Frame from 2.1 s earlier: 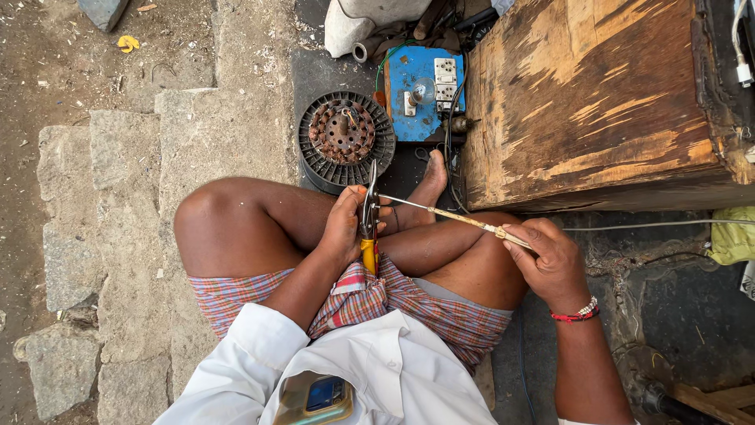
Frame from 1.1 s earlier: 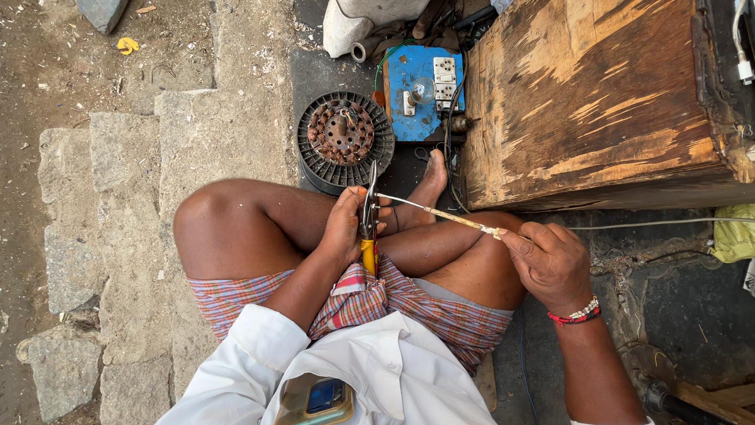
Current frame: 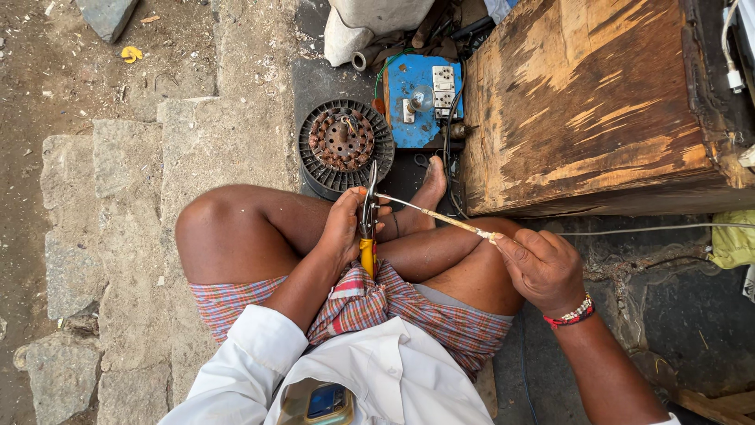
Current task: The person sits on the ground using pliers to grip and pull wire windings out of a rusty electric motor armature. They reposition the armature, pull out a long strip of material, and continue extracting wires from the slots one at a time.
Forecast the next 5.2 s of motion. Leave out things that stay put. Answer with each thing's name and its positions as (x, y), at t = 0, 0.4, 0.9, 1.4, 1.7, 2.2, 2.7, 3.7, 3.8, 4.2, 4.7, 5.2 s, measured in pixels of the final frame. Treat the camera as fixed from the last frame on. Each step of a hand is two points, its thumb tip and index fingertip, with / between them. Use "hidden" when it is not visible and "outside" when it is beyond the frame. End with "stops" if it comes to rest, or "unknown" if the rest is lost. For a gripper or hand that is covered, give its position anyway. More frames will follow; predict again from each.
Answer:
right hand: (499, 245)/(497, 234) (495, 245)/(497, 230) (495, 245)/(494, 234) (491, 245)/(499, 238) (499, 241)/(507, 237) (483, 259)/(491, 242) (491, 258)/(501, 247) (501, 248)/(503, 237) stops

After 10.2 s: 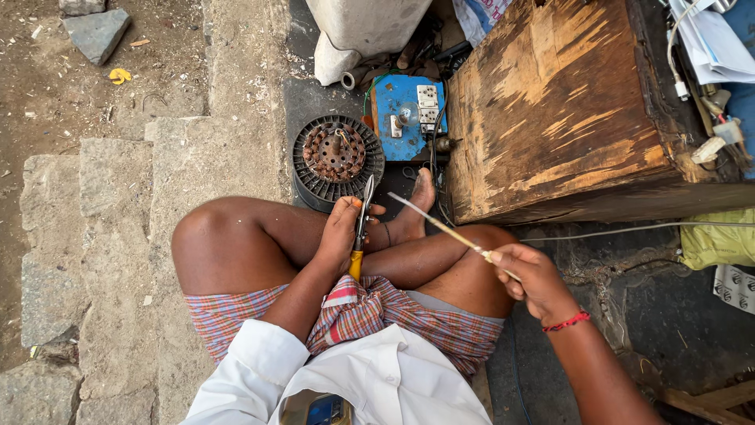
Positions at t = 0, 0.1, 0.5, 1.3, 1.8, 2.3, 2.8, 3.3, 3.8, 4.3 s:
pliers with yellow and red handles: (360, 236) (356, 236) (351, 235) (366, 198) (370, 215) (391, 219) (397, 220) (413, 203) stops
thin metal pick with pale handle: (455, 235) (463, 220) (400, 185) (386, 185) stops
left hand: (354, 199)/(363, 202) (353, 198)/(360, 202) (355, 199)/(353, 200) (359, 155)/(351, 153) (366, 178)/(354, 170) (382, 197)/(372, 179) (386, 196)/(380, 176) (338, 148)/(321, 117) (344, 145)/(338, 129) (346, 147)/(341, 133)
right hand: (498, 256)/(492, 260) (501, 247)/(495, 248) (407, 195)/(412, 185) (369, 233)/(366, 213) (379, 245)/(383, 230) (404, 247)/(392, 236) (401, 259)/(392, 252) (424, 227)/(408, 221) (430, 223)/(415, 214) (429, 219)/(417, 208)

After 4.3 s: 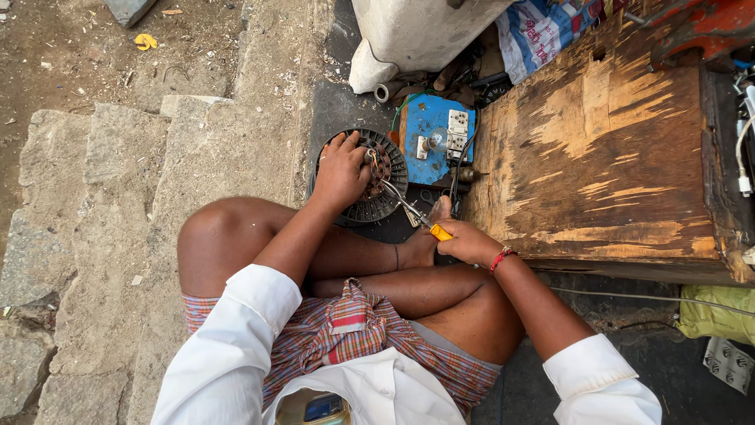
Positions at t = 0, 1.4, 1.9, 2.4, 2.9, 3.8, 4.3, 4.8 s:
pliers with yellow and red handles: (426, 222) (422, 219) (414, 221) (417, 224) (415, 217) (418, 215) (404, 225) (423, 205)
right hand: (439, 247)/(429, 232) (429, 235)/(430, 229) (415, 242)/(421, 239) (414, 249)/(417, 244) (414, 240)/(425, 236) (413, 235)/(426, 232) (400, 244)/(412, 252) (443, 217)/(452, 208)

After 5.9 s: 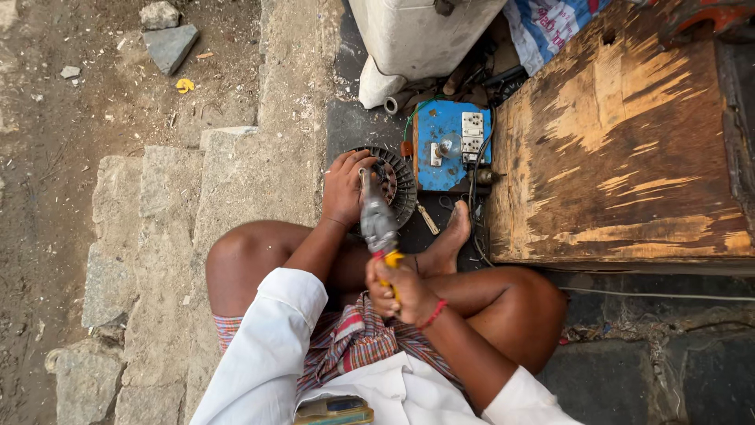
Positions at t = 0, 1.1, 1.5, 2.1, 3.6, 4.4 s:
pliers with yellow and red handles: (381, 236) (420, 246) (420, 251) (423, 245) (435, 222) (428, 231)
left hand: (378, 171)/(378, 154) (379, 205)/(373, 193) (374, 209)/(371, 199) (376, 208)/(373, 200) (388, 168)/(379, 152) (383, 170)/(378, 157)
right hand: (384, 266)/(377, 281) (421, 272)/(434, 268) (421, 274)/(428, 275) (420, 269)/(428, 270) (453, 235)/(445, 212) (422, 246)/(439, 259)

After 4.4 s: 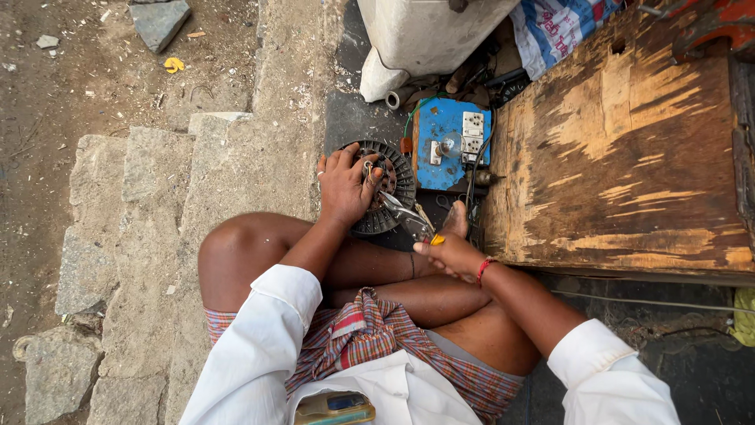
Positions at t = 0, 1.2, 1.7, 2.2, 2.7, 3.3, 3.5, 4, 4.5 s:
pliers with yellow and red handles: (422, 229) (435, 215) (400, 242) (396, 240) (425, 222) stops
right hand: (416, 244)/(431, 258) (453, 220)/(459, 219) (391, 256)/(400, 277) (384, 258)/(395, 277) (427, 238)/(445, 237) (416, 250)/(433, 251) (422, 247)/(440, 248) (425, 254)/(421, 229) (428, 251)/(427, 247)

